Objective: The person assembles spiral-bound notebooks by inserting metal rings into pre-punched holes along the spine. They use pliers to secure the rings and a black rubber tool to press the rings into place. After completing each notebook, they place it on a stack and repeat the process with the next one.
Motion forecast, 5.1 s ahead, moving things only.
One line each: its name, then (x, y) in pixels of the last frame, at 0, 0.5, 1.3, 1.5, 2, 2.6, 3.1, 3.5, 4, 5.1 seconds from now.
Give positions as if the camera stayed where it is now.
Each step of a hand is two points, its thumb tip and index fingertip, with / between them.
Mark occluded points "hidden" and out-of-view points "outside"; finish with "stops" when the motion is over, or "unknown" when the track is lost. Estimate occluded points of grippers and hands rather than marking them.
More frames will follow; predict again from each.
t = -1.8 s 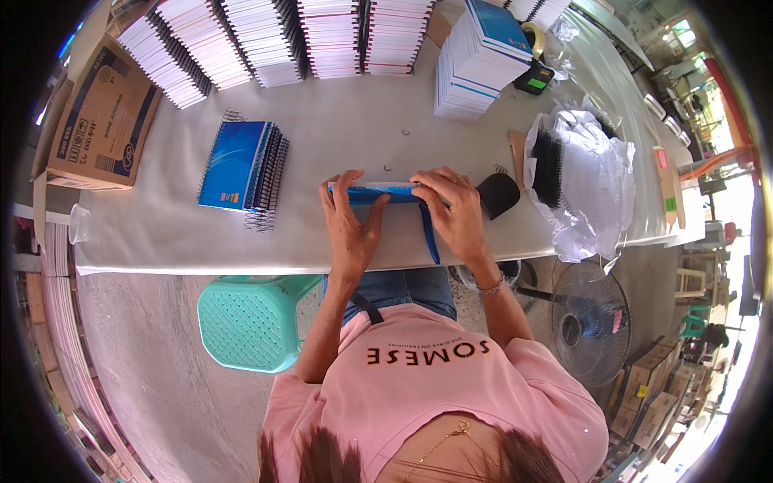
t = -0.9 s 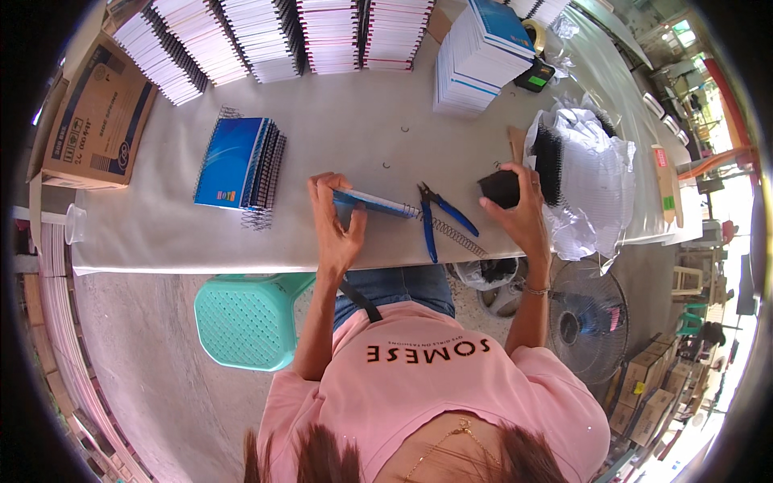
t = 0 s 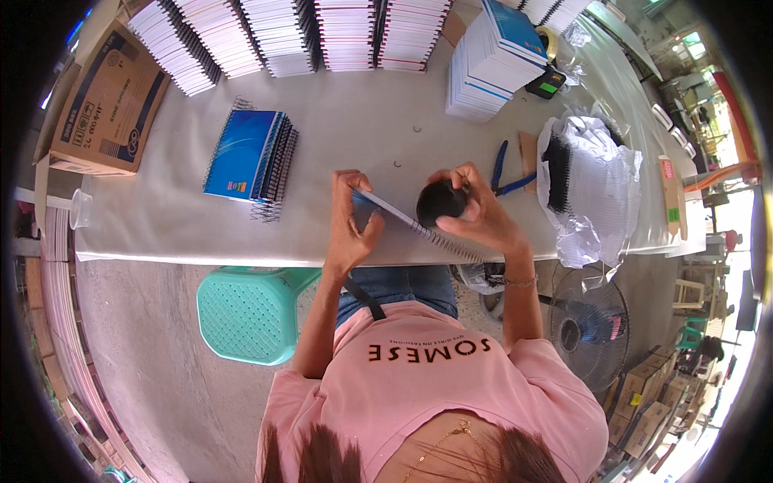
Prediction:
blue notebook: (386, 209) (393, 207) (399, 207) (399, 206) (397, 205) (399, 209) (400, 209) (400, 210) (404, 210) (410, 209)
black spiral coil: (449, 245) (446, 233) (452, 233) (445, 230) (449, 233) (448, 232) (447, 232) (441, 228) (438, 224) (438, 217)
left hand: (378, 212)/(366, 188) (378, 211)/(368, 186) (380, 209)/(372, 180) (382, 209)/(372, 178) (387, 212)/(372, 173) (390, 217)/(373, 171) (393, 218)/(374, 168) (394, 218)/(377, 169) (394, 217)/(381, 171) (386, 206)/(383, 186)
right hand: (435, 223)/(452, 185) (453, 233)/(473, 202) (450, 219)/(447, 206) (446, 219)/(441, 206) (450, 227)/(444, 209) (456, 226)/(445, 210) (458, 224)/(446, 207) (453, 232)/(442, 213) (438, 216)/(439, 196) (439, 209)/(430, 197)

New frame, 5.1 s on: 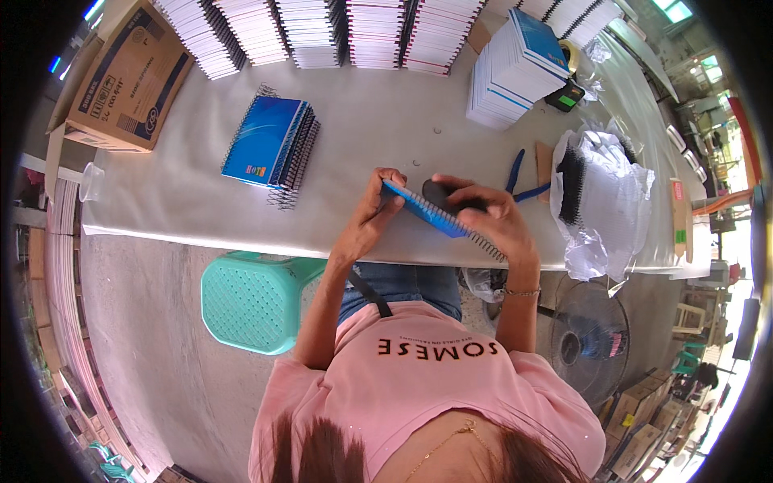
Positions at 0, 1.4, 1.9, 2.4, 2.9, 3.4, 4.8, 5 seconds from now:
blue notebook: (424, 209) (425, 213) (428, 222) (428, 224) (429, 227) (430, 227) (425, 201) (432, 208)
black spiral coil: (452, 219) (446, 213) (444, 215) (445, 218) (446, 213) (439, 212) (423, 184) (432, 188)
blue-handled pliers: (521, 184) (521, 184) (521, 184) (521, 184) (521, 184) (521, 184) (544, 205) (488, 228)
black rubber tool: (451, 198) (446, 191) (449, 185) (442, 197) (445, 196) (447, 182) (469, 178) (469, 178)
right hand: (454, 210)/(445, 198) (453, 214)/(441, 198) (451, 190)/(447, 185) (468, 191)/(446, 199) (454, 188)/(444, 196) (447, 199)/(448, 192) (570, 213)/(546, 190) (523, 221)/(484, 209)

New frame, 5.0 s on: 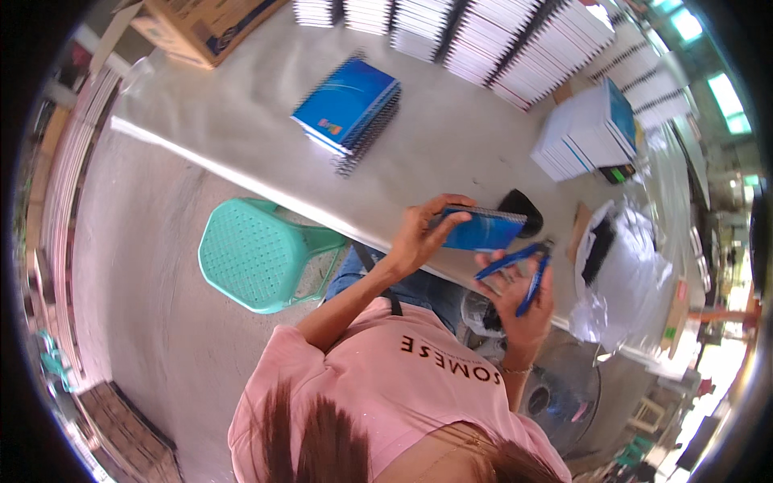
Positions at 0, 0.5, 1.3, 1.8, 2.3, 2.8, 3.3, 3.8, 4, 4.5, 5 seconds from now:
blue notebook: (481, 229) (486, 227) (483, 223) (420, 146) (544, 135) (362, 76) (363, 102) (373, 96) (365, 99) stops
black spiral coil: (488, 211) (483, 215) (484, 207) (431, 114) (567, 111) (398, 84) (386, 120) (385, 107) stops
blue-handled pliers: (525, 266) (463, 259) (465, 265) (558, 243) (541, 243) stops
black rubber tool: (521, 213) (521, 213) (521, 213) (466, 136) (462, 168) (516, 168) (536, 189) (544, 198) (547, 199) (555, 215) (555, 215)
left hand: (470, 217)/(468, 205) (454, 227)/(462, 211) (445, 231)/(460, 211) (376, 111)/(379, 86) (478, 66)/(491, 49) (379, 46)/(377, 33) (384, 110)/(384, 60) (383, 118)/(359, 59) (376, 122)/(361, 62) (377, 140)/(360, 58) (368, 130)/(357, 46)
right hand: (553, 271)/(525, 248) (452, 266)/(475, 236) (469, 255)/(446, 252) (548, 243)/(562, 234) (458, 195)/(490, 163) (498, 180)/(524, 164) (522, 198)/(543, 184) (533, 215)/(553, 192) (535, 216)/(554, 193) (612, 205)/(623, 189) (600, 182)/(602, 170)

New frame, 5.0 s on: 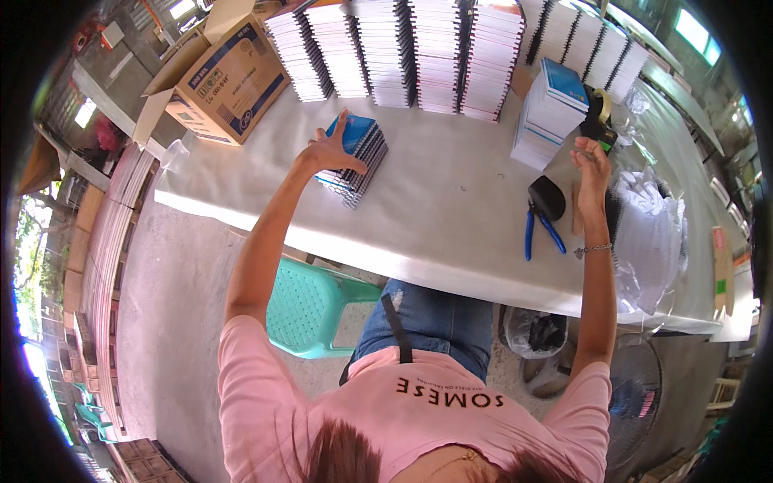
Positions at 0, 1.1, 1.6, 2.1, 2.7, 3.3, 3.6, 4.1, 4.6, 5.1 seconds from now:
blue notebook: (565, 83) (566, 84) (520, 100) (457, 192) (448, 186) (457, 191) (456, 187) (452, 184) stops
black spiral coil: hidden hidden hidden (610, 249) (591, 184) (523, 175) (506, 191) (509, 201) (504, 200) (508, 191)
left hand: (367, 173)/(343, 109) (445, 175)/(434, 108) (495, 109)/(485, 85) (446, 189)/(455, 181) (479, 207)/(459, 183) (469, 197)/(457, 180) (471, 200)/(464, 181) (478, 202)/(467, 183) stops
right hand: (580, 153)/(577, 141) (580, 95)/(582, 103) (536, 143)/(535, 139) (609, 244)/(614, 250) (604, 211)/(600, 206) (513, 178)/(510, 179) (500, 196)/(502, 184) (498, 201)/(499, 191) (493, 200)/(497, 190) (504, 197)/(502, 186)

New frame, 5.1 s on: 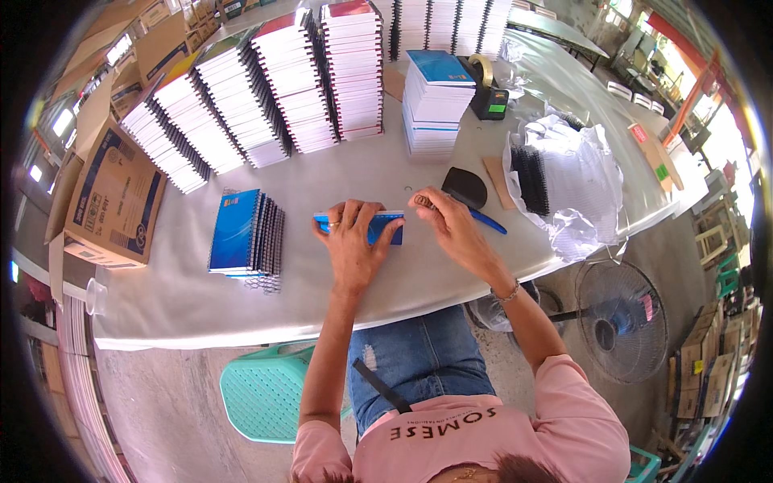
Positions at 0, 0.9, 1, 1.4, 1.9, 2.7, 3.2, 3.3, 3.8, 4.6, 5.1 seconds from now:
black spiral coil: (424, 202) (420, 211) (420, 211) (423, 213) (420, 213) (428, 217) (430, 215) (431, 214) (428, 215) (420, 213) (426, 212)
left hand: (400, 223)/(380, 212) (401, 224)/(383, 213) (400, 225)/(382, 213) (401, 227)/(383, 214) (406, 230)/(383, 216) (408, 233)/(388, 222) (403, 231)/(396, 207) (403, 232)/(396, 206) (402, 231)/(396, 205) (397, 227)/(390, 207) (390, 225)/(345, 210)
right hand: (422, 210)/(415, 199) (419, 215)/(416, 204) (419, 216)/(415, 204) (420, 221)/(415, 210) (421, 220)/(414, 209) (426, 224)/(422, 210) (430, 221)/(427, 209) (431, 221)/(427, 208) (424, 220)/(423, 209) (415, 219)/(418, 213) (435, 191)/(445, 171)

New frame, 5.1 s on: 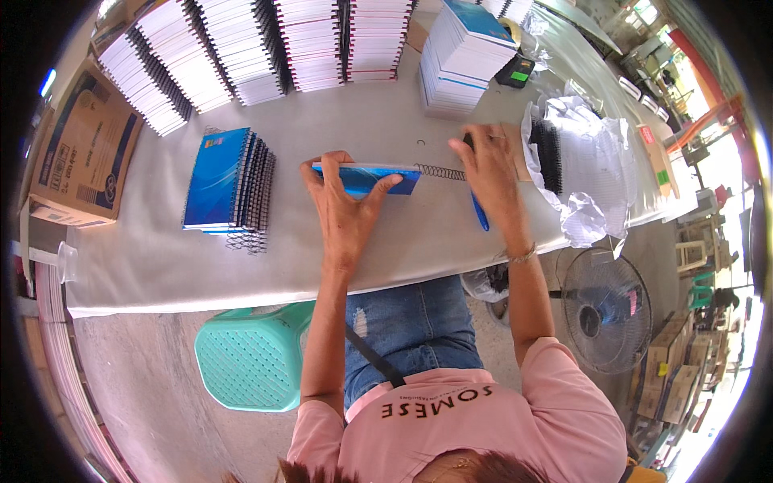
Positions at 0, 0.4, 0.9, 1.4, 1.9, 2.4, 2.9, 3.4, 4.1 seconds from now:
black rubber tool: (475, 142) (478, 124) (440, 189) (435, 186) (442, 178) (436, 185) (427, 179) (415, 175) (399, 181)
blue notebook: (367, 179) (366, 193) (373, 200) (372, 202) (378, 202) (375, 205) (378, 204) (381, 208) (384, 209)
black spiral coil: (443, 173) (456, 208) (455, 227) (452, 232) (460, 227) (440, 224) (437, 226) (434, 226) (412, 215)
left hand: (400, 182)/(349, 160) (397, 197)/(349, 168) (396, 211)/(347, 172) (397, 214)/(349, 175) (399, 213)/(346, 161) (399, 216)/(338, 151) stops
right hand: (449, 151)/(463, 131) (476, 122)/(485, 103) (447, 220)/(443, 183) (445, 217)/(440, 199) (450, 205)/(441, 181) (438, 209)/(436, 192) (427, 199)/(427, 188) (413, 203)/(423, 183) (401, 205)/(405, 192)

